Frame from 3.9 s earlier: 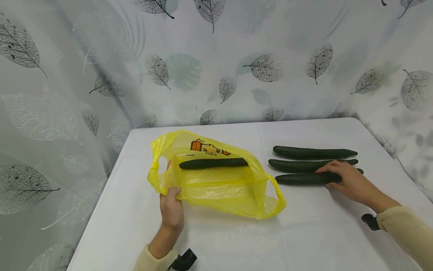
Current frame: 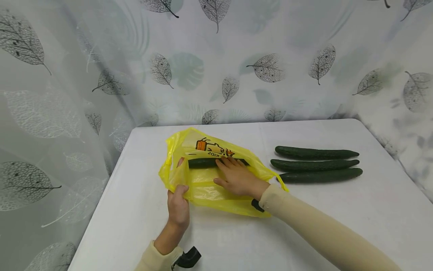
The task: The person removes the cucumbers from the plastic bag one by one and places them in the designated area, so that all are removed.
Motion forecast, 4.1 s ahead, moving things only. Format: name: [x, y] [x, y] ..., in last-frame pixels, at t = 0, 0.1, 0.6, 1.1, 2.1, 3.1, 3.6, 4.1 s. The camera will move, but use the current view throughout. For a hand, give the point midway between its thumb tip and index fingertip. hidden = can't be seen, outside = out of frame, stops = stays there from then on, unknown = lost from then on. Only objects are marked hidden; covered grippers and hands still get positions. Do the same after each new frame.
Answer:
dark green cucumber: [215, 163] [215, 163] [221, 174] [222, 177] [225, 170] [224, 165] stops
left hand: [186, 175] [186, 176] [186, 175] [185, 176] [182, 174] [172, 173] [171, 173] [168, 174]

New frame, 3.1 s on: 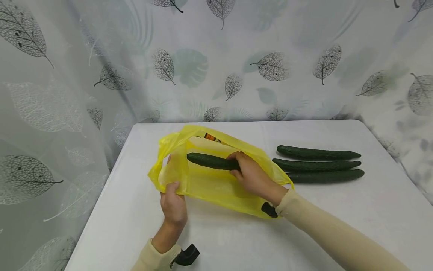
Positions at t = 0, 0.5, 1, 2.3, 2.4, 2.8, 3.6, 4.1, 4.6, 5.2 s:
yellow plastic bag: [215, 175] [214, 175] [210, 174] [208, 174] [208, 174] [208, 175] [209, 175] [209, 175] [208, 175] [206, 177]
dark green cucumber: [228, 164] [228, 165] [229, 164] [296, 101] [302, 95] [303, 116] [315, 166] [324, 181] [328, 189] [328, 189]
left hand: [174, 171] [173, 171] [169, 171] [167, 171] [166, 171] [167, 172] [168, 172] [169, 172] [167, 173] [151, 172]
right hand: [231, 165] [230, 165] [224, 164] [278, 118] [284, 116] [297, 131] [315, 168] [329, 184] [330, 191] [330, 191]

